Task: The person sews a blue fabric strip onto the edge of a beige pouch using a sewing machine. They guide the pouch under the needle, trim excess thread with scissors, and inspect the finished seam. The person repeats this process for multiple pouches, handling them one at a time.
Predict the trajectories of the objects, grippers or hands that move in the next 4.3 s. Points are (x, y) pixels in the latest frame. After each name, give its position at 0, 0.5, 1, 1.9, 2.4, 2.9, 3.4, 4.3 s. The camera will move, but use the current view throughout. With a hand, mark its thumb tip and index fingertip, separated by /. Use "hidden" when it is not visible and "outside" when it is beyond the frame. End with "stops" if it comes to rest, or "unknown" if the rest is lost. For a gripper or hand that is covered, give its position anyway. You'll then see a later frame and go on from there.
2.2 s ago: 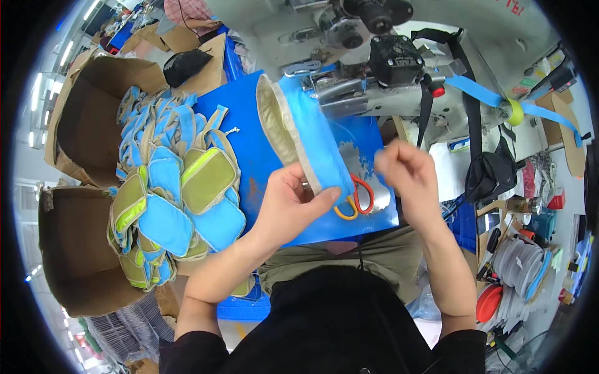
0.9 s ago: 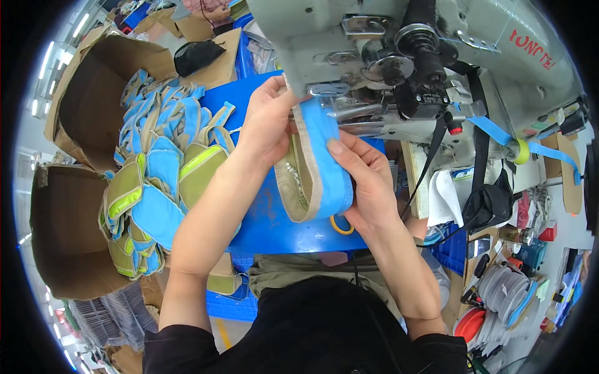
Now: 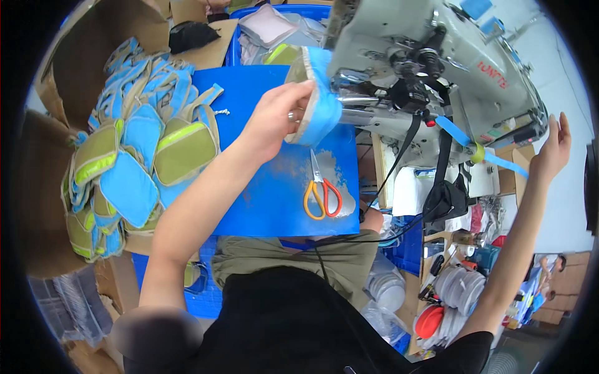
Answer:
blue and beige pouch: (314, 95) (317, 91) (286, 124) (265, 157) (250, 178) (277, 215) (298, 262) (300, 259)
red and yellow handled scissors: (320, 187) (320, 187) (320, 184) (340, 196) (329, 191) stops
left hand: (314, 83)/(322, 95) (319, 113)/(312, 118) (278, 151)/(273, 158) (210, 141)/(229, 132) (235, 208)/(241, 192) (247, 202)/(249, 182) (267, 248)/(289, 250) (299, 254)/(306, 253)
right hand: (557, 119)/(563, 116) (553, 125)/(545, 120) (340, 206)/(346, 189) (329, 199)/(348, 185) (298, 220)/(311, 183) (311, 221)/(311, 205) (320, 232)/(334, 244) (318, 238)/(332, 243)

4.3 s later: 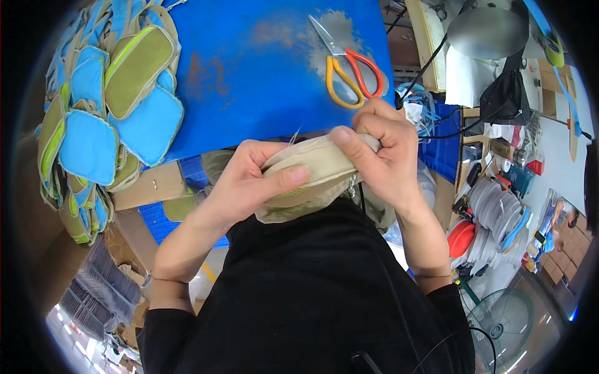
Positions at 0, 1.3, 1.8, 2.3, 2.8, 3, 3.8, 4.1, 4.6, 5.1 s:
blue and beige pouch: (311, 176) (352, 120) (347, 142) (346, 151) (322, 116) (315, 119) (302, 157) (309, 196) (323, 186) (336, 180)
left hand: (306, 169)/(320, 163) (279, 121)/(289, 107) (306, 127)/(310, 130) (288, 135)/(315, 152) (247, 116)/(256, 93) (244, 111)/(253, 84) (261, 152)/(265, 128) (277, 204)/(303, 195) (313, 224)/(309, 208) (303, 190)/(318, 192)
right hand: (336, 134)/(360, 141) (399, 118)/(381, 99) (350, 115)/(354, 136) (351, 124)/(361, 140) (355, 115)/(358, 102) (358, 116)/(364, 100) (323, 163)/(324, 141) (339, 187)/(342, 185) (348, 161)/(352, 162) (353, 146)/(357, 154)

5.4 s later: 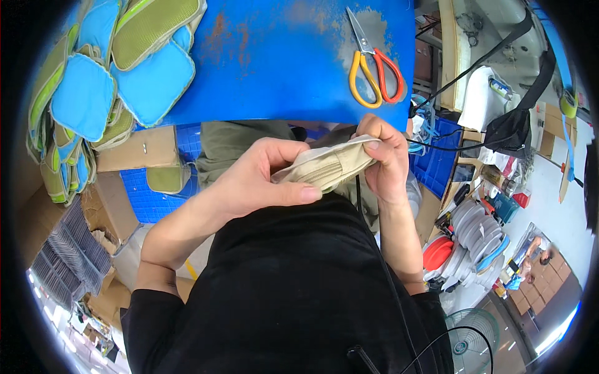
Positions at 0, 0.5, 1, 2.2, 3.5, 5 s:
blue and beige pouch: (328, 166) (289, 97) outside outside stops
red and yellow handled scissors: (371, 63) (371, 63) (371, 63) (520, 54) (388, 76) (356, 45)
left hand: (316, 190)/(324, 176) (235, 52)/(260, 22) (295, 198)/(358, 171) outside unknown
right hand: (364, 144)/(368, 150) (348, 128)/(354, 93) (365, 20)/(354, 16) (571, 106)/(485, 14) (365, 92)/(393, 44) (363, 73)/(364, 53)

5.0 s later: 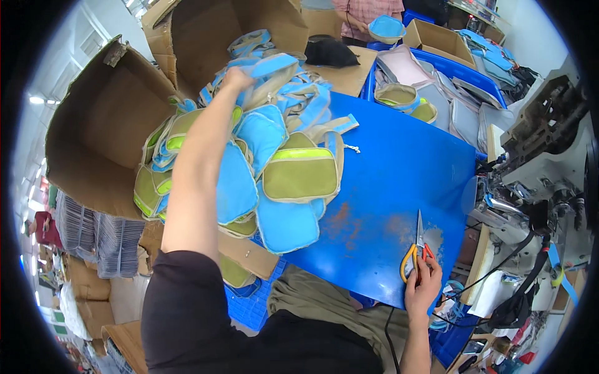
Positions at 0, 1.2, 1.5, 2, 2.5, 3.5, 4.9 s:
blue and beige zippered fabric strip: (270, 75) (353, 271) (362, 273) (370, 264) (386, 274) (385, 277) (360, 293)
green mesh pouch panel with neon stripe: (299, 174) (299, 174) (299, 174) (299, 174) (299, 174) (299, 174) (317, 119)
left hand: (255, 82)/(246, 77) (332, 197)/(355, 203) (331, 200)/(346, 190) (330, 192)/(346, 183) (383, 273)/(393, 271) (386, 292)/(392, 262) (302, 137)/(316, 119)
right hand: (416, 273)/(422, 260) (360, 332)/(360, 325) (363, 336)/(370, 336) (386, 327)/(392, 325) (377, 302)/(381, 299) (388, 296)/(390, 295) (360, 326)/(363, 323)

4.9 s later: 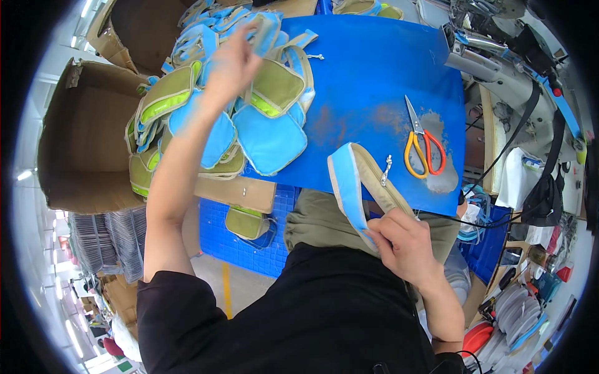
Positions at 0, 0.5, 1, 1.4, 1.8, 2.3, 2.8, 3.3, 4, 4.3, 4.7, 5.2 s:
blue and beige zippered fabric strip: (360, 192) (340, 182) (394, 184) (395, 183) (394, 179) (402, 171) (403, 177) (404, 197) (415, 110) (424, 78) (426, 69) (420, 72)
green mesh pouch panel with neon stripe: (264, 36) (367, 127) (395, 127) (408, 128) (396, 139) (404, 147) (398, 145) (398, 151) (448, 191) (448, 153) (436, 137) (426, 133)
left hand: (253, 54)/(260, 34) (325, 112)/(333, 101) (388, 143)/(395, 136) (396, 158)/(397, 156) (387, 151)/(381, 142) (386, 144)/(378, 140) (381, 152)/(366, 151) (378, 161)/(354, 162) (429, 63)/(412, 39) (443, 26)/(448, 22) outside outside
right hand: (372, 234)/(374, 228) (370, 216)/(364, 204) (415, 183)/(421, 175) (421, 185)/(426, 177) (417, 186)/(422, 180) (429, 183)/(438, 181) (432, 185)/(448, 198) (438, 199)/(460, 219) (451, 113)/(433, 99) (462, 72)/(443, 64) (460, 60)/(444, 54) (455, 55)/(443, 54)

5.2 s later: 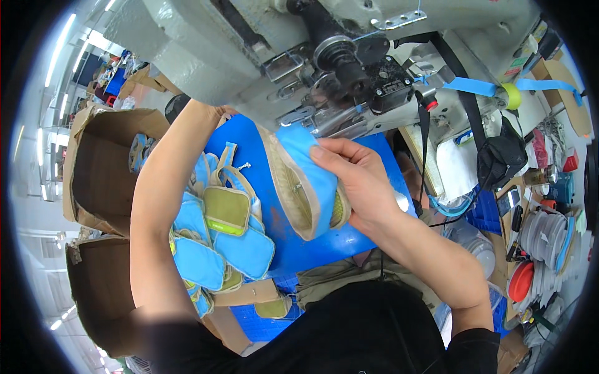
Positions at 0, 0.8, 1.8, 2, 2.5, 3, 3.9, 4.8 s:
blue and beige zippered fabric strip: (301, 180) (301, 179) (312, 167) (308, 167) (307, 168) (314, 195) (297, 199) (311, 160)
green mesh pouch panel with neon stripe: (340, 208) (336, 209) (341, 202) (335, 190) (326, 165) (354, 239) (319, 163) hidden
left hand: (278, 55)/(279, 43) (275, 50)/(271, 44) (320, 149)/(318, 140) (319, 143)/(315, 132) (302, 170)/(303, 168) (312, 226)/(313, 213) (290, 159)/(275, 155) (321, 182)/(324, 167)
right hand: (315, 152)/(311, 148) (318, 152)/(314, 151) (332, 169)/(324, 161) (327, 157)/(320, 149) (332, 192)/(335, 174) (340, 214)/(332, 222) (327, 192)/(332, 184) (324, 175)/(327, 166)

